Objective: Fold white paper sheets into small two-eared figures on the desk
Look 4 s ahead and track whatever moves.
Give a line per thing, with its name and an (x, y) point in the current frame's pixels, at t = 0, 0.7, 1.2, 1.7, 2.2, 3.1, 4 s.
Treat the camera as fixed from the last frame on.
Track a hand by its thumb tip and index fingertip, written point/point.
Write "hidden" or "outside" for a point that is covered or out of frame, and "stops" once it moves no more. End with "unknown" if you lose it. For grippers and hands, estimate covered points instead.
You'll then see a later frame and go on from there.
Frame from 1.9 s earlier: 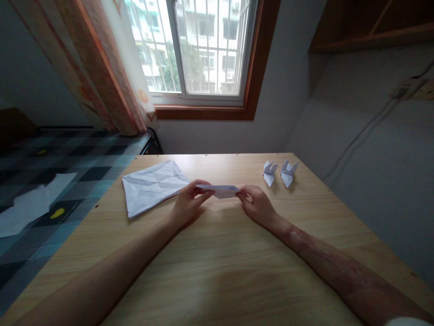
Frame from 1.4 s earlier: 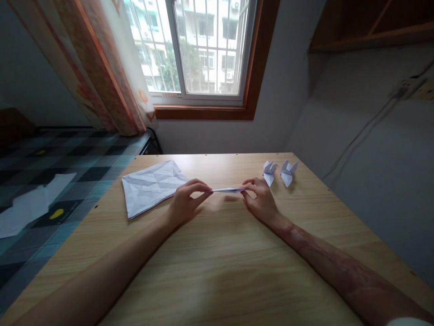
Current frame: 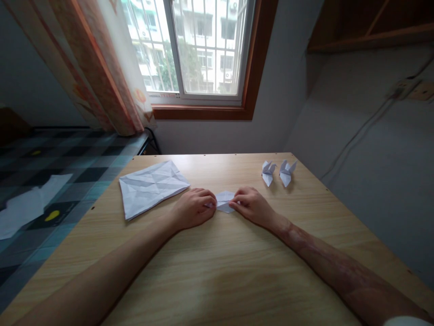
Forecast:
left hand: (215, 208)/(217, 208) (219, 211)/(225, 211) (222, 213)/(221, 205) (222, 213)/(225, 204) (222, 211)/(230, 207) (222, 215)/(224, 214) (219, 211)/(225, 203)

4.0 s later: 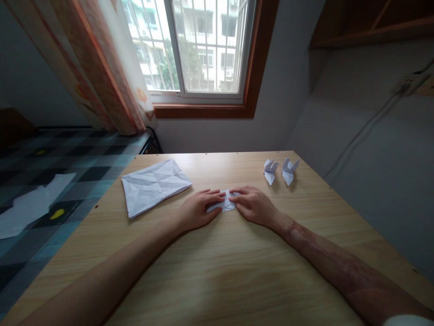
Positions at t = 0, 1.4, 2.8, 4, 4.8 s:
left hand: (221, 209)/(227, 201) (221, 213)/(230, 211) (223, 211)/(218, 198) (218, 205)/(220, 204) (220, 207)/(221, 206)
right hand: (237, 204)/(228, 203) (235, 203)/(235, 204) (233, 210)/(234, 210) (236, 204)/(234, 201) (232, 212)/(226, 208)

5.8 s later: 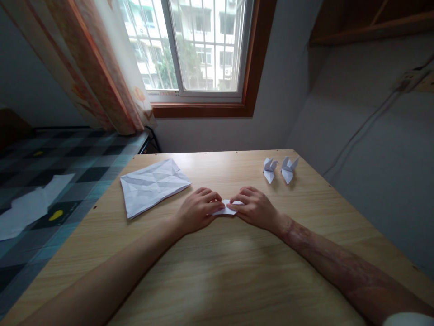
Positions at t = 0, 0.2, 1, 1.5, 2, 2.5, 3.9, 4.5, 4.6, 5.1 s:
right hand: (232, 211)/(225, 211) (232, 211)/(224, 209) (231, 215)/(229, 216) (233, 210)/(230, 213) (233, 202)/(228, 194) (233, 205)/(228, 205) (232, 205)/(231, 208) stops

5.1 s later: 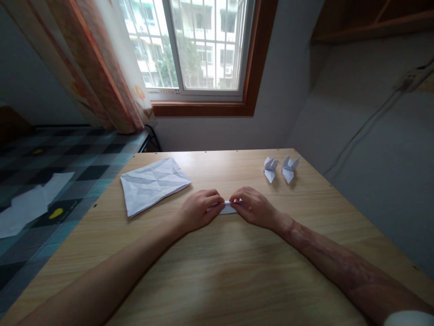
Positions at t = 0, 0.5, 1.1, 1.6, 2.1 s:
folded white paper: (227, 207) (221, 188) (222, 197) (223, 200) (225, 201)
left hand: (224, 206)/(224, 207) (221, 191)/(217, 192) (229, 203)/(225, 197) (231, 206)/(228, 200) (232, 208)/(230, 203)
right hand: (234, 205)/(232, 205) (235, 200)/(236, 195) (226, 203)/(228, 199) (224, 205)/(225, 203) (225, 205)/(228, 203)

